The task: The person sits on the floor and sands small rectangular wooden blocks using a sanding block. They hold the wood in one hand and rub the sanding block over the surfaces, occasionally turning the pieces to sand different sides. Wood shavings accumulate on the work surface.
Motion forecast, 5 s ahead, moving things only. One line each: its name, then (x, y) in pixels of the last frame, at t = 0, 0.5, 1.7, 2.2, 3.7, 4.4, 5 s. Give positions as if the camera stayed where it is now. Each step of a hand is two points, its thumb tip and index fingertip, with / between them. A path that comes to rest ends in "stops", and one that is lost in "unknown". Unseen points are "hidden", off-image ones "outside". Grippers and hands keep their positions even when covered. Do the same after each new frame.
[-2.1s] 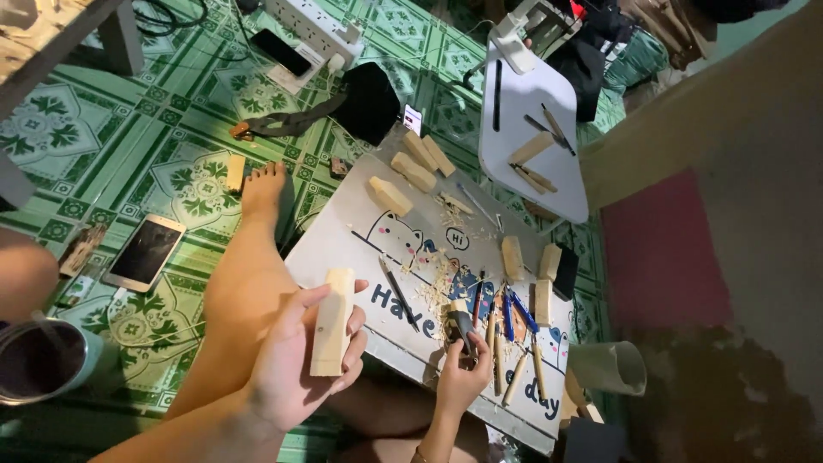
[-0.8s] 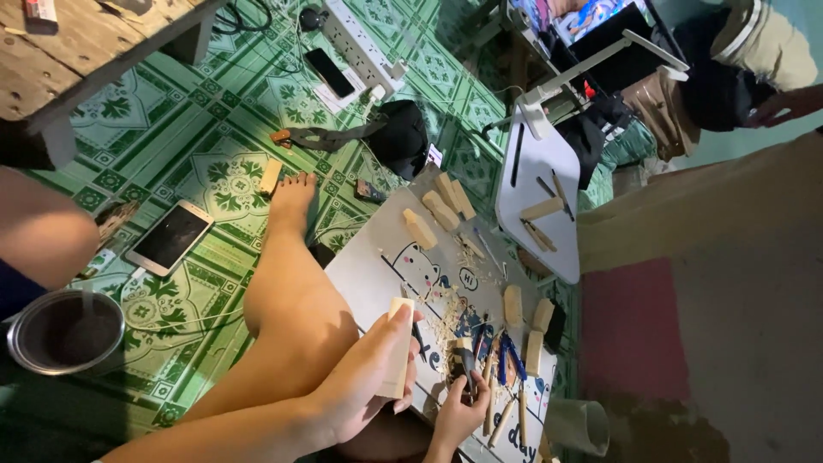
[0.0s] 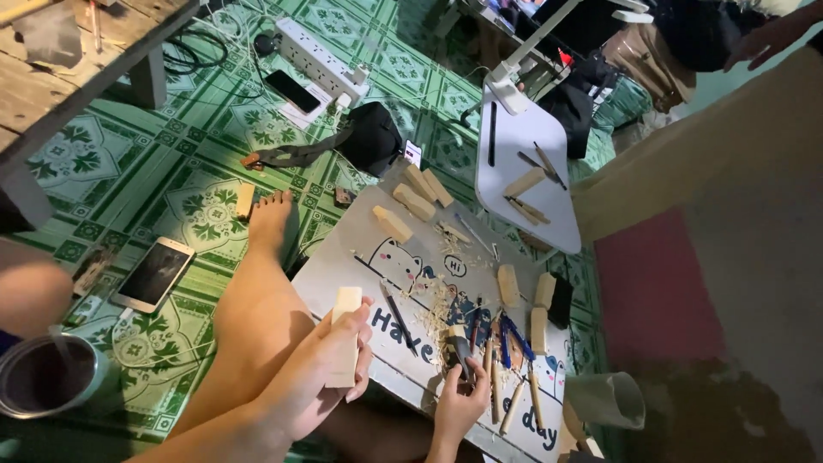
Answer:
pale carved wooden block: (343, 337) (342, 336) (342, 335) (341, 335) (341, 335) (339, 336) (375, 357)
left hand: (357, 314)/(373, 302) (352, 313)/(371, 301) (352, 313)/(370, 301) (349, 310)/(369, 301) (350, 310)/(370, 303) (348, 311)/(368, 304) (372, 341)/(390, 339)

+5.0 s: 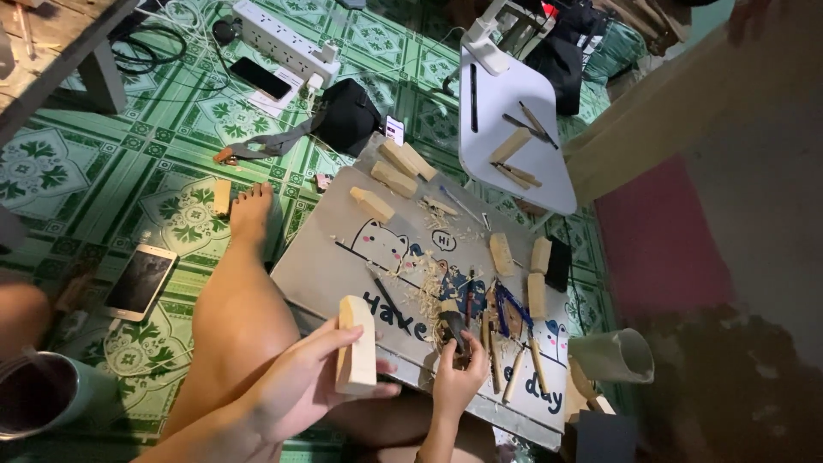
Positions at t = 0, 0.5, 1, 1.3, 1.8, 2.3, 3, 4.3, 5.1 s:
pale carved wooden block: (356, 345) (370, 340) (350, 327) (349, 323) (348, 330) stops
left hand: (351, 329)/(372, 325) (357, 332)/(385, 312) (346, 323)/(371, 298) (342, 319)/(366, 295) (345, 321)/(374, 304) (340, 320)/(369, 303) (345, 322)/(370, 306) (344, 323)/(367, 304) (340, 321)/(364, 304)

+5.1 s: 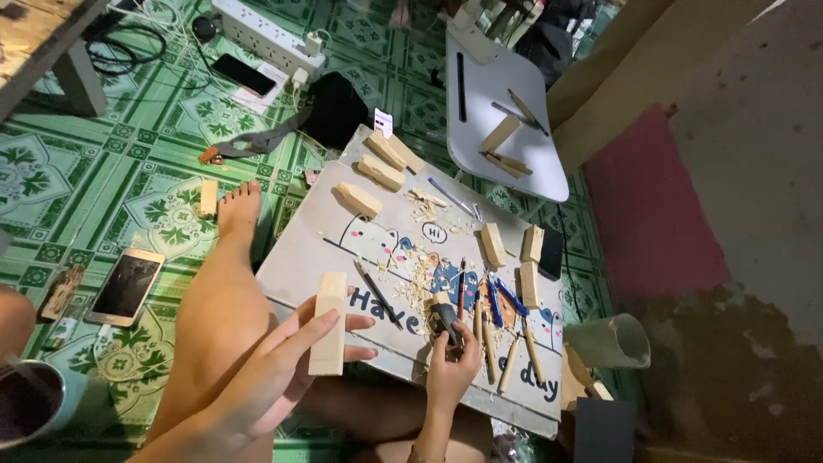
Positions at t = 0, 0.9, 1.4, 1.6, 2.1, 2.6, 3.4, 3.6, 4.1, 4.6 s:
pale carved wooden block: (329, 324) (330, 328) (329, 328) (329, 328) (337, 312) (335, 329) (342, 321) (343, 324) (340, 324) (353, 321)
sanding block wrapped in dark sandpaper: (446, 319) (447, 318) (446, 318) (446, 318) (447, 321) (453, 318) (485, 338) (483, 339) (453, 318) (428, 312)
left hand: (326, 317)/(351, 298) (333, 321)/(355, 302) (331, 321)/(352, 299) (329, 320)/(351, 297) (336, 340)/(337, 280) (323, 318)/(351, 287) (342, 347)/(352, 287) (341, 347)/(351, 286) (338, 345)/(346, 288) (347, 339)/(366, 287)
right hand: (444, 336)/(454, 325) (445, 335)/(453, 324) (445, 335)/(453, 325) (444, 336)/(453, 325) (445, 340)/(455, 329) (448, 339)/(460, 328) (491, 362)/(501, 347) (492, 362)/(497, 344) (458, 337)/(464, 321) (434, 335)/(438, 317)

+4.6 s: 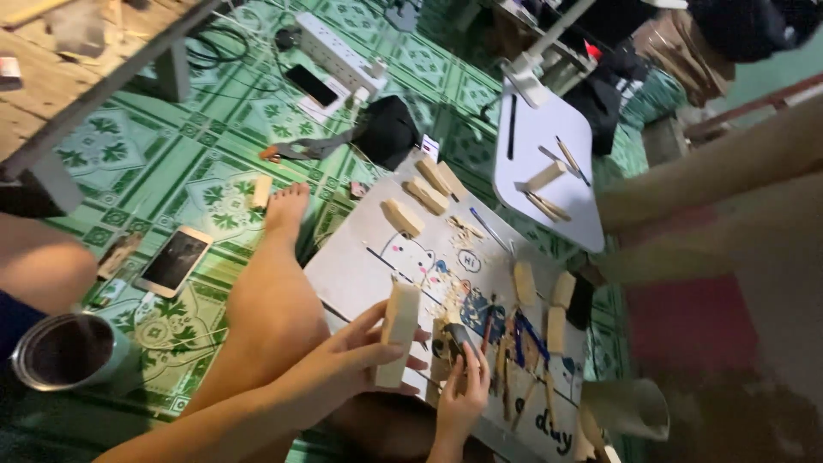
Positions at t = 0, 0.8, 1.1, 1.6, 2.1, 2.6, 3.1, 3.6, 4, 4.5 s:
pale carved wooden block: (397, 334) (397, 336) (378, 315) (381, 318) (378, 317) (376, 315) (376, 314) (381, 319) (383, 394) (385, 406)
sanding block wrapped in dark sandpaper: (455, 338) (461, 342) (460, 343) (460, 344) (460, 342) (459, 342) (460, 343) (469, 343) (489, 354) (470, 449)
left hand: (393, 350)/(411, 303) (391, 349)/(411, 302) (375, 318)/(390, 285) (375, 323)/(392, 291) (374, 319)/(389, 288) (372, 319)/(387, 287) (369, 315)/(390, 289) (377, 324)/(397, 287) (391, 430)/(390, 357) (379, 453)/(390, 379)
right hand: (458, 362)/(464, 345) (448, 363)/(468, 349) (451, 364)/(468, 348) (451, 364)/(469, 348) (451, 364)/(468, 348) (451, 363)/(466, 348) (451, 362)/(466, 349) (461, 364)/(474, 354) (478, 372)/(493, 364) outside/(506, 438)

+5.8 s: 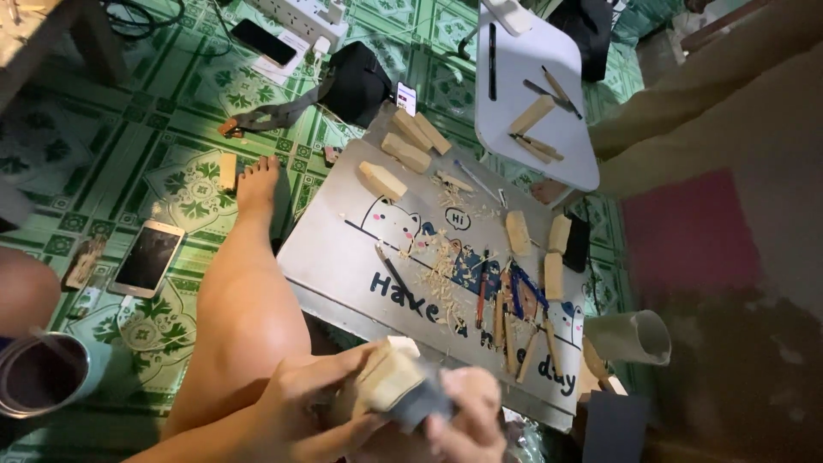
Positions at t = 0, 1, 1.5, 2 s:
pale carved wooden block: (379, 370) (401, 317) (446, 342) (401, 369)
sanding block wrapped in dark sandpaper: (406, 388) (428, 276) stops
red utility knife: hidden outside outside (212, 190)
left hand: (369, 426)/(387, 352) (385, 357)/(378, 290) (46, 149)/(48, 128) (199, 212)/(191, 171)
right hand: (435, 423)/(434, 418) (377, 361)/(396, 316) (418, 362)/(443, 327) (409, 381)/(404, 302)

